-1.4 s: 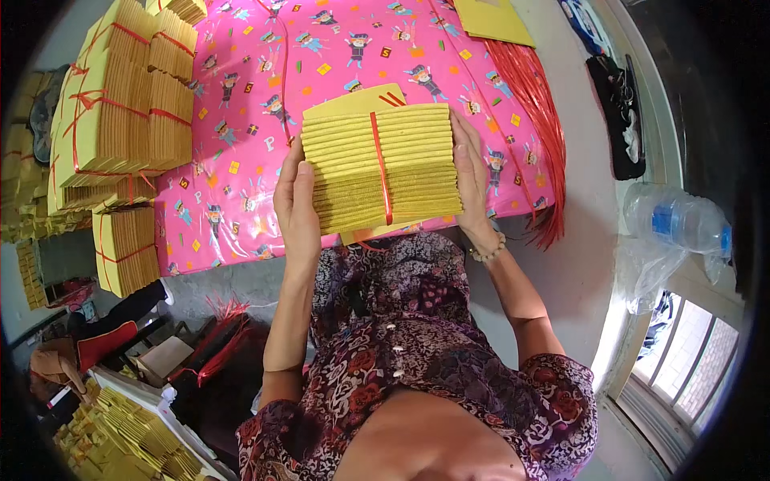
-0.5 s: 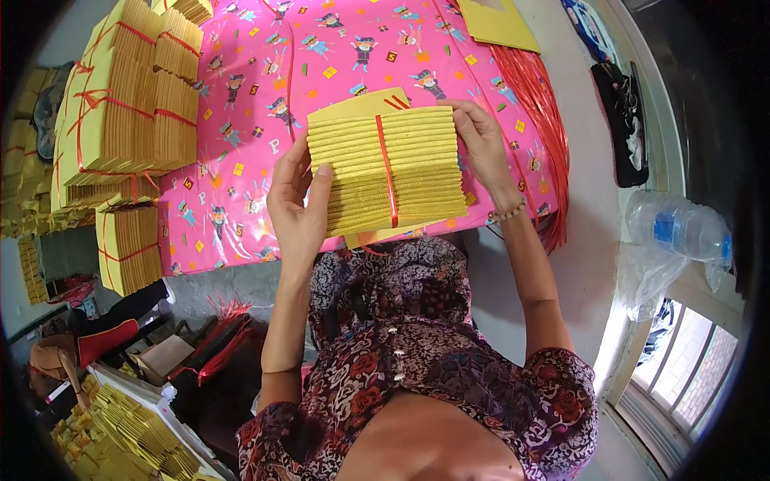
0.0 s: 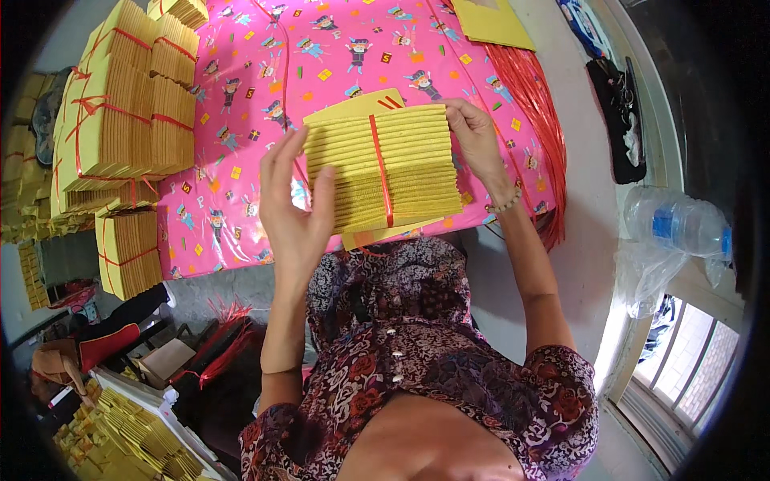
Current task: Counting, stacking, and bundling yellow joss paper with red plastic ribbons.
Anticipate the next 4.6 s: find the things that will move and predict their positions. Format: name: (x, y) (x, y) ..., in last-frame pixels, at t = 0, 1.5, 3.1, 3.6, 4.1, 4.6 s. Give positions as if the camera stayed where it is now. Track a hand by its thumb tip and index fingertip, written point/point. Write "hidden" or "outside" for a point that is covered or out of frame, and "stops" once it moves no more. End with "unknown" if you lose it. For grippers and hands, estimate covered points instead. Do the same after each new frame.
yellow joss paper bundle tied with red ribbon: (381, 167) (378, 166) (436, 159) (422, 159) (426, 160) (432, 164)
left hand: (325, 169)/(297, 134) (318, 137)/(304, 114) (359, 132)/(344, 107) (353, 141)/(349, 127) (369, 145)/(371, 144) (371, 150)/(370, 145)
right hand: (444, 112)/(430, 106) (439, 125)/(429, 113) (509, 152)/(494, 129) (496, 153)/(488, 132) (482, 146)/(471, 127) (481, 138)/(479, 123)

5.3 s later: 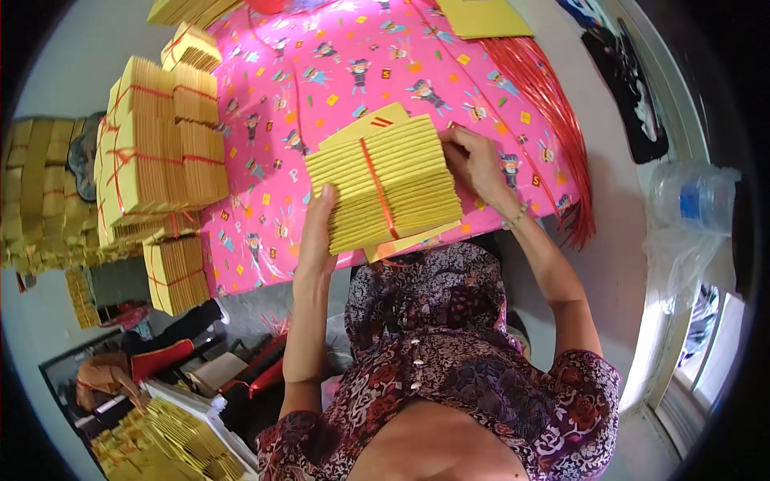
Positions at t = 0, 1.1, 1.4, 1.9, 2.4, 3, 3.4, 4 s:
yellow joss paper bundle tied with red ribbon: (383, 184) (362, 204) (364, 213) (343, 178) (332, 195) (345, 203) (335, 216) (345, 221)
left hand: (327, 184)/(341, 174) (285, 221)/(313, 192) (279, 223)/(318, 193) (263, 195)/(304, 169) (254, 226)/(290, 183) (279, 219)/(307, 199) (328, 264)/(307, 224) (293, 225)/(268, 193)
right hand: (444, 148)/(435, 137) (434, 176)/(404, 166) (435, 178)/(407, 167) (403, 138)/(378, 130) (399, 199)/(399, 132) (407, 182)/(389, 168) (388, 258)/(395, 177) (402, 165)/(398, 129)

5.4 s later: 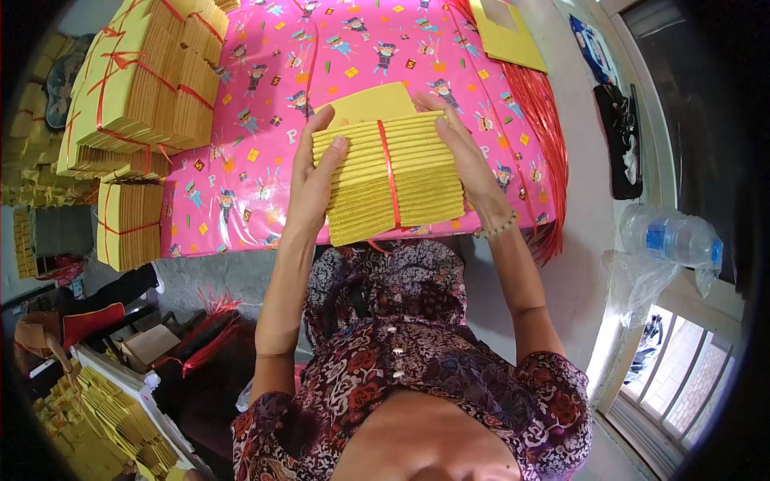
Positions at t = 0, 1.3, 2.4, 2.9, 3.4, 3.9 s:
left hand: (342, 139)/(329, 111) (328, 169)/(309, 144) (318, 149)/(299, 133) (333, 135)/(342, 129) (330, 141)/(339, 137) (309, 140)/(311, 122)
right hand: (440, 116)/(419, 98) (466, 148)/(445, 133) (463, 114)/(434, 102) (437, 119)/(414, 115) (436, 118)/(413, 117) (441, 117)/(416, 108)

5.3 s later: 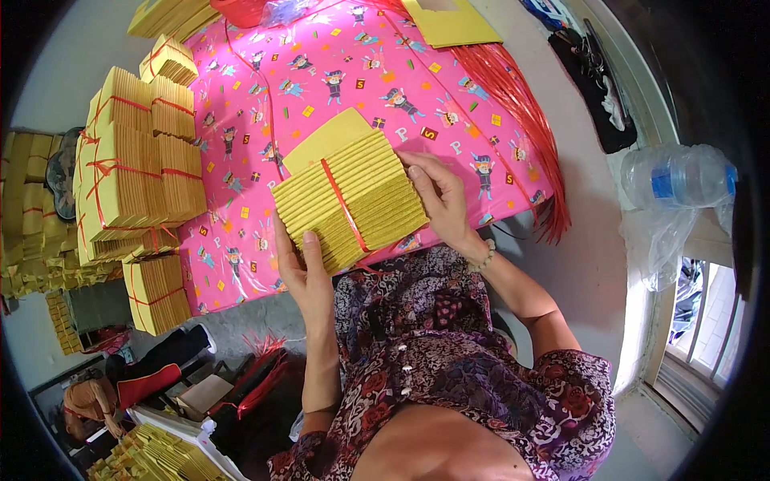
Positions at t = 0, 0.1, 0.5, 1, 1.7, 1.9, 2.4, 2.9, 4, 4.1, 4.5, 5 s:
yellow joss paper bundle tied with red ribbon: (349, 201) (347, 202) (338, 203) (327, 215) stops
left hand: (305, 232)/(280, 211) (306, 231)/(282, 209) (295, 232)/(274, 213) (291, 246)/(265, 223) (295, 243)/(265, 221) (292, 245)/(264, 221) (265, 225)/(254, 204) (287, 227)/(268, 205) (270, 195)/(281, 182) (270, 195)/(282, 182) (270, 196)/(286, 181) (267, 221)/(257, 197)
right hand: (412, 169)/(400, 153) (412, 170)/(400, 154) (401, 174)/(389, 158) (399, 181)/(386, 166) (397, 185)/(384, 176) (397, 181)/(383, 167) (387, 169)/(374, 150) (381, 169)/(371, 148) (362, 137)/(344, 151) (362, 135)/(345, 152) (362, 137)/(347, 153) (367, 165)/(353, 145)

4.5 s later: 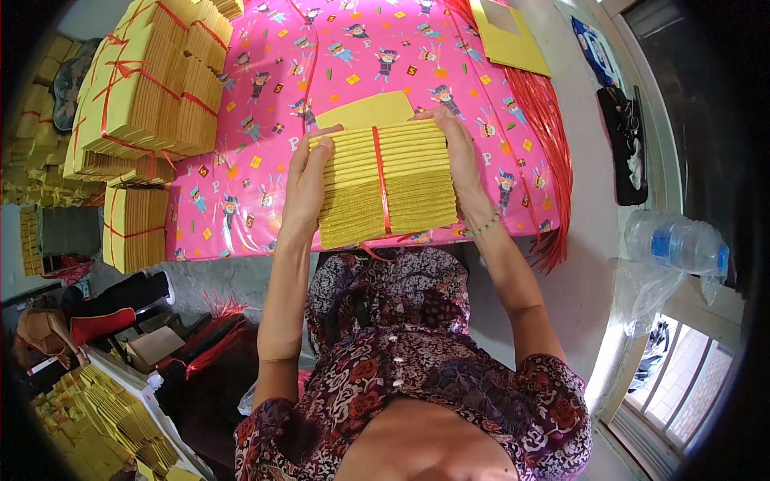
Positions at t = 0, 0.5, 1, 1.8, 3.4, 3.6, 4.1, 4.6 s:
yellow joss paper bundle tied with red ribbon: (383, 182) (380, 182) (379, 176) (380, 179) (340, 182) (352, 183) (363, 180) (358, 190)
left hand: (326, 140)/(342, 130) (316, 164)/(303, 138) (335, 170)/(310, 138) (338, 200)/(317, 166) (255, 167)/(299, 162) (261, 170)/(308, 171) (287, 192)/(304, 172) (259, 187)/(300, 162)
right hand: (439, 113)/(417, 123) (444, 140)/(426, 118) (433, 145)/(428, 117) (456, 172)/(440, 136) (392, 165)/(384, 163) (394, 161)/(392, 168) (440, 189)/(432, 149) (418, 212)/(429, 163)

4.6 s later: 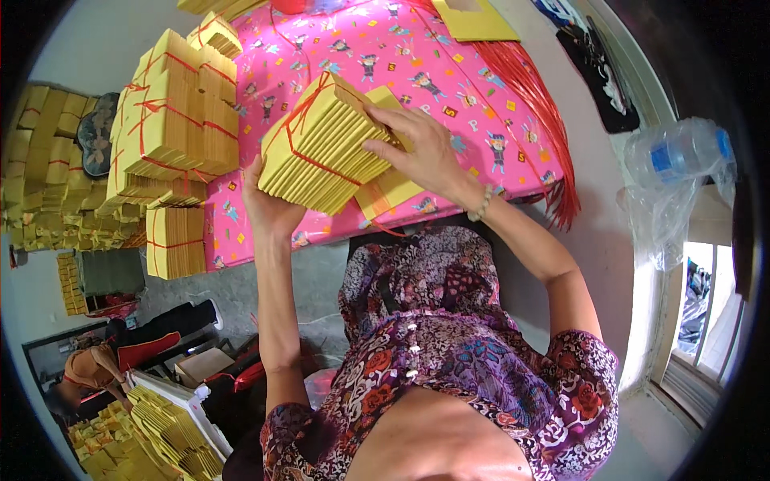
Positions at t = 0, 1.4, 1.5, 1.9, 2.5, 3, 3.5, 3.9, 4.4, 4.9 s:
yellow joss paper bundle tied with red ribbon: (327, 144) (296, 181) (292, 177) (249, 202) (248, 209) (213, 216) (196, 226) (198, 211) (205, 204) (205, 204)
right hand: (370, 147)/(374, 113) (310, 235)/(298, 156) (306, 233)/(294, 153) (279, 212)/(265, 159) (259, 215)/(253, 174) (215, 221)/(188, 183) (227, 216)/(218, 194) (378, 184)/(377, 150) (404, 193)/(406, 162) (463, 38)/(458, 47)

